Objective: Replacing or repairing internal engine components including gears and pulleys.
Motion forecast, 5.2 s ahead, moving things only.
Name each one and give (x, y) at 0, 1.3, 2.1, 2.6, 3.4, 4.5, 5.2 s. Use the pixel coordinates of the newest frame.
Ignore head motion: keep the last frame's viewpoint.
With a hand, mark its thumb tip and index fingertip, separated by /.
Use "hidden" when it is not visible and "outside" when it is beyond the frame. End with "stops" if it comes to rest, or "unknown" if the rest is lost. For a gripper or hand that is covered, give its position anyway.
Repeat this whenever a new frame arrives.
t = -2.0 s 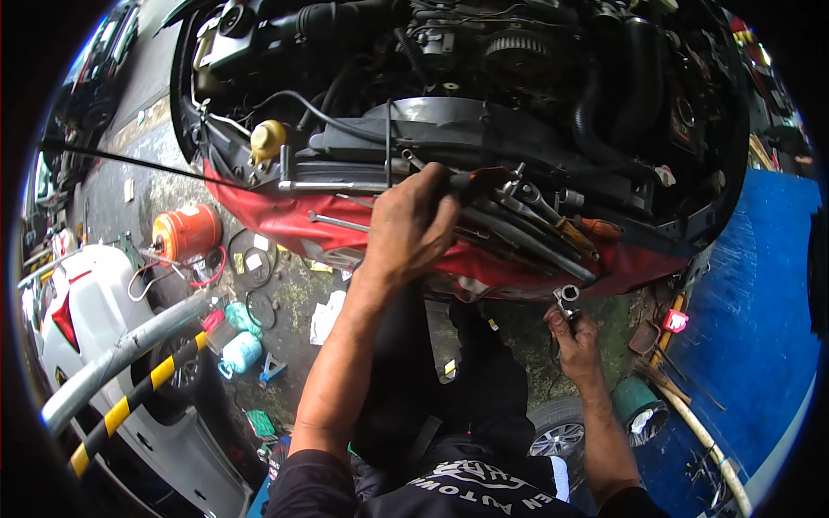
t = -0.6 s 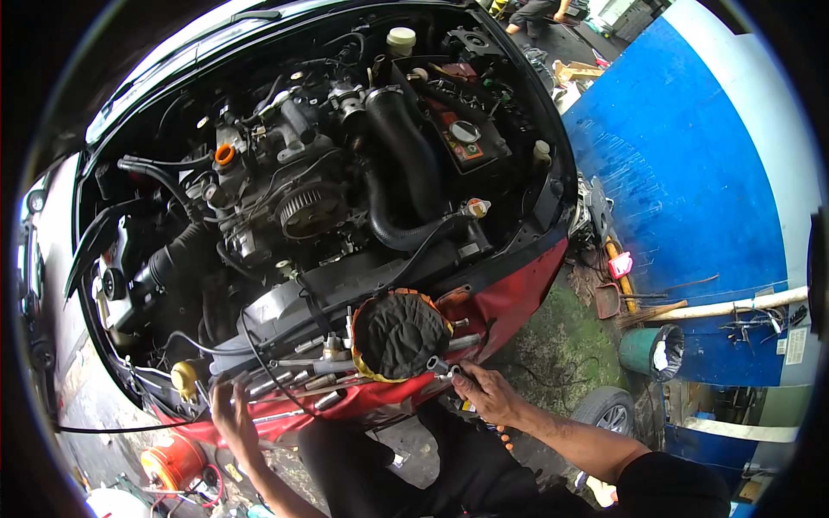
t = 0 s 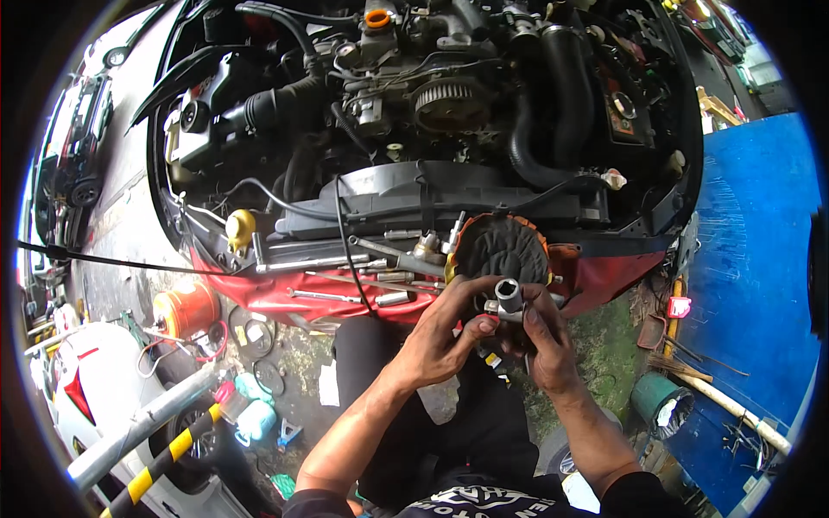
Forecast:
chrome socket wrench: (509, 307) (483, 280) (494, 112) (497, 102) (492, 111) (426, 238) (426, 230)
left hand: (494, 324)/(490, 280) (437, 252)/(456, 236) (420, 124)/(418, 122) (422, 120)/(421, 123) (421, 122)/(419, 126) (315, 174)/(321, 176) (310, 176)/(313, 186)
right hand: (531, 308)/(509, 295) (486, 284)/(485, 255) (457, 138)/(459, 133) (466, 132)/(465, 129) (498, 116)/(508, 99) (463, 241)/(471, 221) (651, 205)/(673, 205)

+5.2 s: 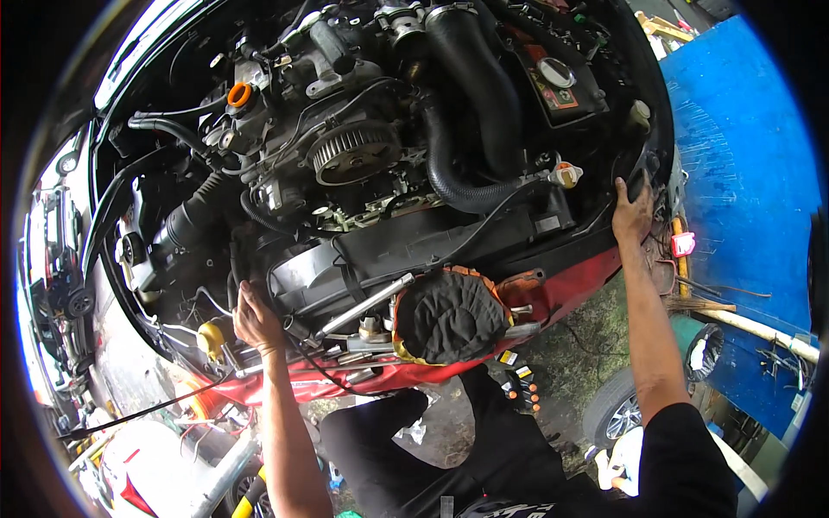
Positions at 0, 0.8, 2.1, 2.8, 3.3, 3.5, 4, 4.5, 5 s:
thick black intake hose: (484, 84) (484, 84) (484, 84) (474, 107) (499, 106) (494, 108) (503, 110) (511, 106) (496, 107)
left hand: (243, 283)/(255, 284) (252, 288)/(260, 290) (291, 233)/(291, 222) (486, 6)/(457, 11) (521, 1)/(492, 3) outside/(480, 2) (519, 7)/(506, 5) (515, 4)/outside (502, 2)/(491, 0)

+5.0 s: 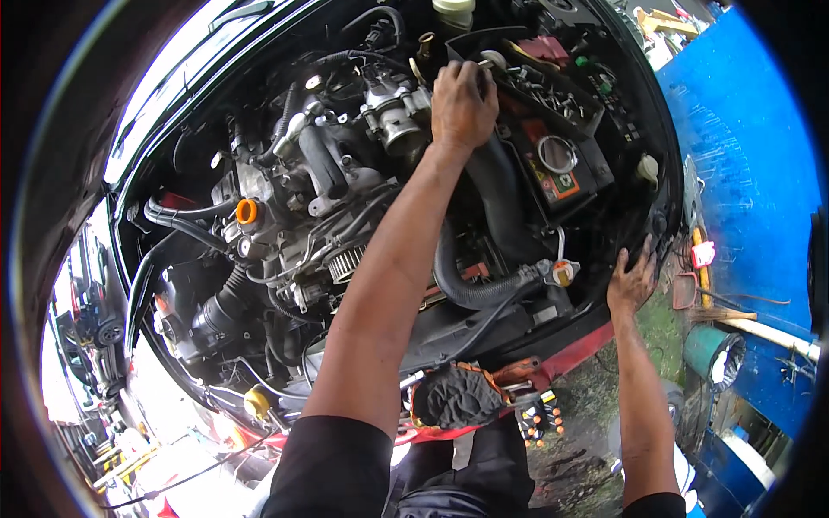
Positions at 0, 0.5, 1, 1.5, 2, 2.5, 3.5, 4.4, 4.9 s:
thick black intake hose: (497, 188) (488, 171) (488, 171) (488, 171) (488, 171) (488, 171) (488, 171) hidden hidden
left hand: (493, 77)/(481, 75) (386, 310)/(381, 302) (387, 322)/(377, 326) (378, 325)/(376, 335) (378, 323)/(377, 328) (372, 416)/(363, 410) outside outside outside
right hand: (627, 250)/(653, 235) (624, 248)/(652, 233) (621, 246)/(650, 231) (625, 244)/(651, 230) (628, 235)/(653, 223) (624, 237)/(650, 224) (551, 386)/(554, 376) (444, 498)/(443, 490) (452, 483)/(451, 475)

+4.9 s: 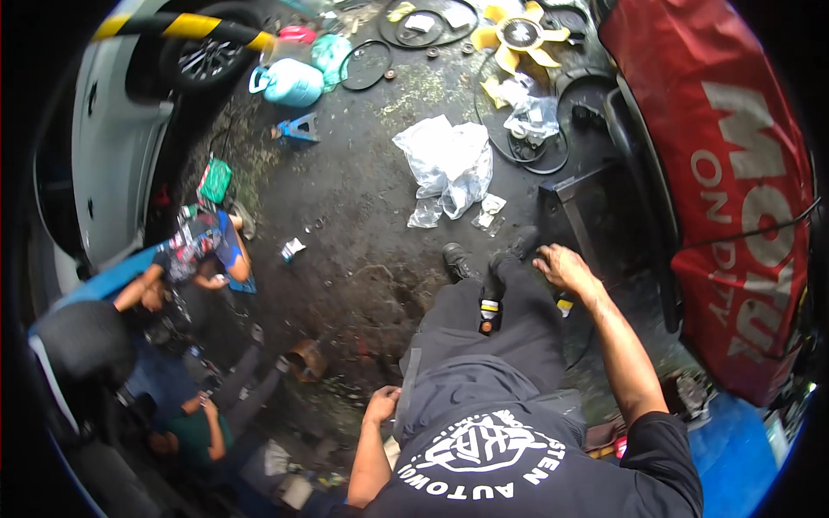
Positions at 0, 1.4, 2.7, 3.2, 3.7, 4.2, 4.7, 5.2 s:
white plastic bag: (446, 162) (456, 149) (458, 138) (474, 154) (471, 154) (450, 126) (450, 126) (446, 149)
small white cardboard box: hidden hidden (451, 137) (447, 122) (438, 114) (441, 114) (456, 148) (460, 222)
clear packet with black belt: hidden hidden hidden hidden hidden (465, 145) (452, 174) (455, 241)
left hand: (397, 385)/(396, 386) (428, 121)/(436, 122) (454, 151)/(447, 126) (445, 126)/(443, 121) (437, 118)/(439, 114) (439, 117)/(439, 120) (450, 153)/(446, 139) (413, 144)/(394, 140)
right hand: (538, 261)/(545, 253) (491, 146)/(498, 152) (463, 137)/(460, 141) (457, 161)/(463, 151) (476, 162)/(488, 161) (478, 143)/(480, 138) (463, 145)/(463, 161) (464, 217)/(470, 231)

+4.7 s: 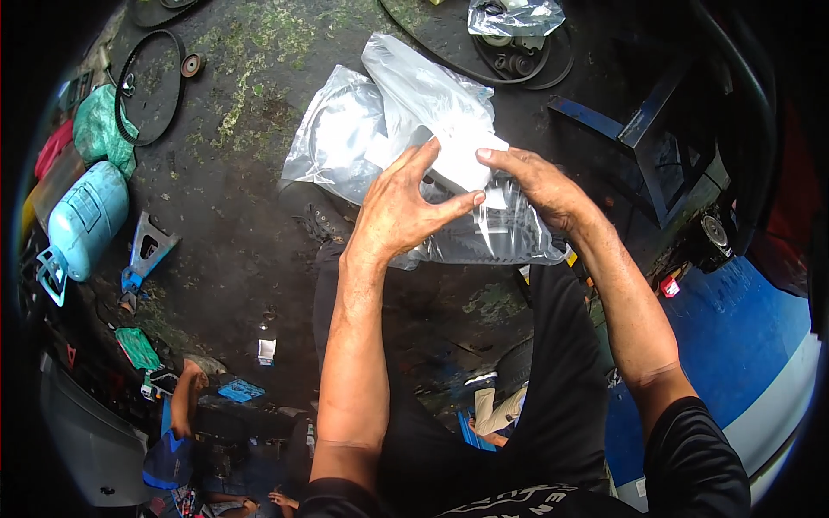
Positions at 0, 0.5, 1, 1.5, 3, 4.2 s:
white plastic bag: (421, 97) (388, 128) (464, 89) (481, 83) stops
small white cardboard box: (465, 158) (521, 278) (548, 293) (570, 294) hidden hidden
clear packet with black belt: (492, 227) (539, 322) (550, 339) (564, 339) (734, 325) hidden
left hand: (478, 195)/(420, 138) (328, 166)/(284, 179) (487, 94)/(463, 71) (415, 189)/(362, 173) unknown
right hand: (489, 149)/(477, 167) (537, 279)/(535, 274) (563, 297)/(553, 295) (590, 303)/(573, 294) (747, 325)/(742, 314) unknown

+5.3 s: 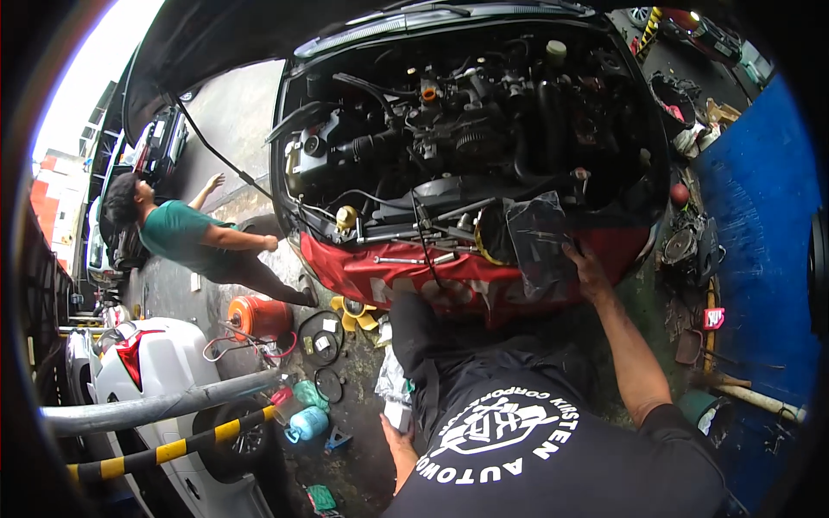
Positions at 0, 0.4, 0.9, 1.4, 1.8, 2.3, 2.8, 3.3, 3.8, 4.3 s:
small white cardboard box: (398, 416) (411, 433) (378, 401) (368, 390) (430, 266) (518, 266) (495, 282) (468, 301) (439, 320) (367, 374)
clear packet with black belt: (541, 245) (518, 222) (473, 95) (464, 62) stops
left hand: (378, 410)/(388, 408) (392, 432)/(404, 433) (356, 396)/(367, 397) (347, 385)/(361, 385) (401, 264)/(417, 255) (526, 296)/(499, 235) (502, 307)/(462, 266) (493, 327)/(431, 267) (477, 341)/(395, 284) (329, 393)/(326, 363)
right hand: (563, 247)/(562, 237) (540, 223)/(537, 219) (483, 86)/(480, 88) (440, 178)/(437, 184) (473, 256)/(458, 237) (528, 284)/(524, 245) (513, 287)/(502, 252) (502, 289)/(472, 268) (473, 312)/(431, 279) (395, 356)/(372, 344)

